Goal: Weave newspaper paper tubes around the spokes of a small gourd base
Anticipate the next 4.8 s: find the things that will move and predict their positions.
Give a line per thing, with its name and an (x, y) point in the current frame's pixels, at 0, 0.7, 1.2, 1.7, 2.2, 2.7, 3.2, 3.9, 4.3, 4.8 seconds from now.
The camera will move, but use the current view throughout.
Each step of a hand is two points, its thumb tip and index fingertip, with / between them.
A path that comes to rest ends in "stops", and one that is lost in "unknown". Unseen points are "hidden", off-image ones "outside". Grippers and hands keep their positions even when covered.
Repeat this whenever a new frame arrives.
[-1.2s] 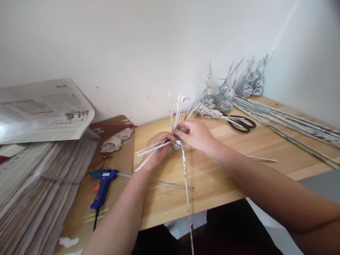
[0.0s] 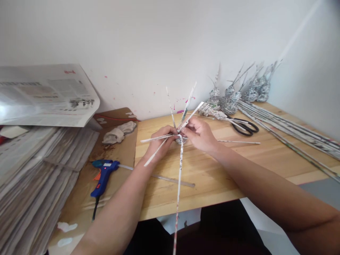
left hand: (177, 136)/(177, 136) (174, 134)/(177, 134) (170, 131)/(172, 132) (172, 131)/(174, 132) (172, 132)/(175, 132) (172, 130)/(173, 133) (172, 130)/(169, 134) (173, 135)/(176, 138) (173, 137)/(174, 139) (174, 135)/(176, 137)
right hand: (180, 129)/(181, 129) (180, 129)/(180, 130) (178, 135)/(185, 136) (185, 128)/(181, 124) (176, 130)/(182, 127) (175, 131)/(177, 132) (175, 134)/(173, 134) (176, 131)/(174, 132) (174, 135)/(172, 137) (175, 134)/(178, 135)

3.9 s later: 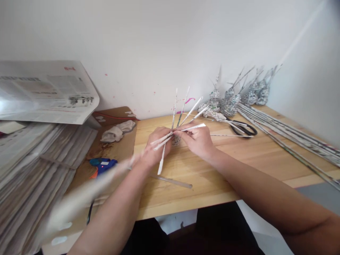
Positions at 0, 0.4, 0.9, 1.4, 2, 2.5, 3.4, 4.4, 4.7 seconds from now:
left hand: (172, 135)/(174, 139) (171, 137)/(172, 139) (173, 135)/(174, 137) (174, 137)/(175, 136) (174, 136)/(174, 136) (174, 133)/(171, 131) (170, 136)/(170, 127) (176, 135)/(173, 135) (175, 131)/(169, 134)

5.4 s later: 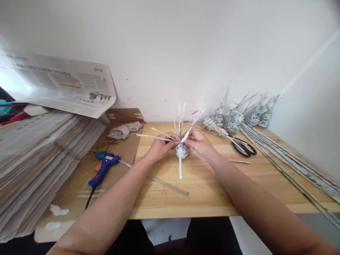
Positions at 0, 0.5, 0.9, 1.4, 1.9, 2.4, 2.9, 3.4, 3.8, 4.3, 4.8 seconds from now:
left hand: (181, 142)/(179, 143) (181, 142)/(179, 141) (181, 140)/(179, 140) (179, 139)/(178, 139) (178, 135)/(177, 139) (176, 135)/(178, 138) (176, 135)/(177, 135) (174, 138)/(173, 129) (173, 141)/(180, 137) (176, 139)/(177, 140) (177, 139)/(177, 140)
right hand: (182, 141)/(185, 137) (180, 141)/(179, 138) (181, 138)/(182, 141) stops

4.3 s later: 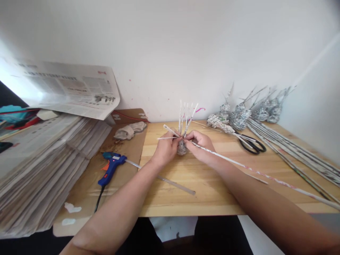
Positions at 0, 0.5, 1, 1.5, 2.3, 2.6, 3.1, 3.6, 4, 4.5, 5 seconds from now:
right hand: (184, 141)/(186, 141) (184, 140)/(186, 140) (184, 139)/(186, 134) (185, 137)/(187, 129) (187, 135)/(189, 137) (187, 134)/(190, 138) (186, 135)/(187, 136) (189, 140)/(186, 142) (186, 141)/(183, 141) (188, 137)/(188, 144) (190, 133)/(190, 140)

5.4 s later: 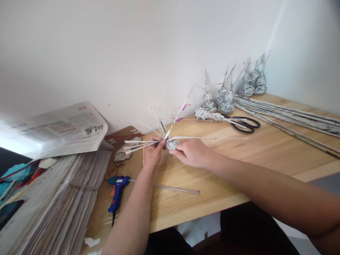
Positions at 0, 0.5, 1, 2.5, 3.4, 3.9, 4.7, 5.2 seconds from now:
woven newspaper gourd with spokes and weaving strands: (171, 144) (175, 147) (175, 146) (172, 138) (178, 145) stops
left hand: (166, 140)/(162, 142) (168, 142)/(165, 143) (173, 146)/(167, 147) (170, 146)/(168, 148) (176, 147)/(175, 147) (174, 145)/(173, 142) (172, 144)/(172, 144) (175, 145)/(173, 145)
right hand: (172, 151)/(180, 155) (173, 143)/(173, 142) (177, 141)/(174, 142) (176, 143)/(173, 145) (176, 138)/(176, 139) (175, 141)/(174, 139) (178, 139)/(177, 140) (178, 141)/(172, 138)

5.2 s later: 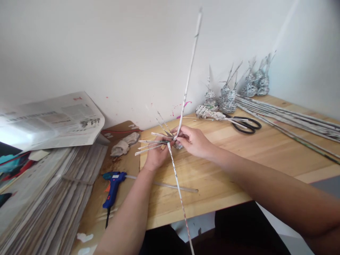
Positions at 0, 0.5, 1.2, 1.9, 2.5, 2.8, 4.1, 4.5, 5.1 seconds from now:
left hand: (175, 142)/(172, 142) (176, 144)/(173, 145) (173, 140)/(168, 139) (171, 141)/(168, 140) (174, 142)/(170, 139) (174, 142)/(169, 136) (168, 138)/(170, 139) (170, 140)/(169, 139) (177, 144)/(172, 143)
right hand: (178, 138)/(172, 135) (175, 141)/(175, 141) (175, 143)/(175, 145) (175, 141)/(174, 145) (175, 141)/(172, 140) (177, 140)/(172, 140) (175, 141)/(173, 142) (175, 139)/(172, 142) (174, 138)/(176, 141)

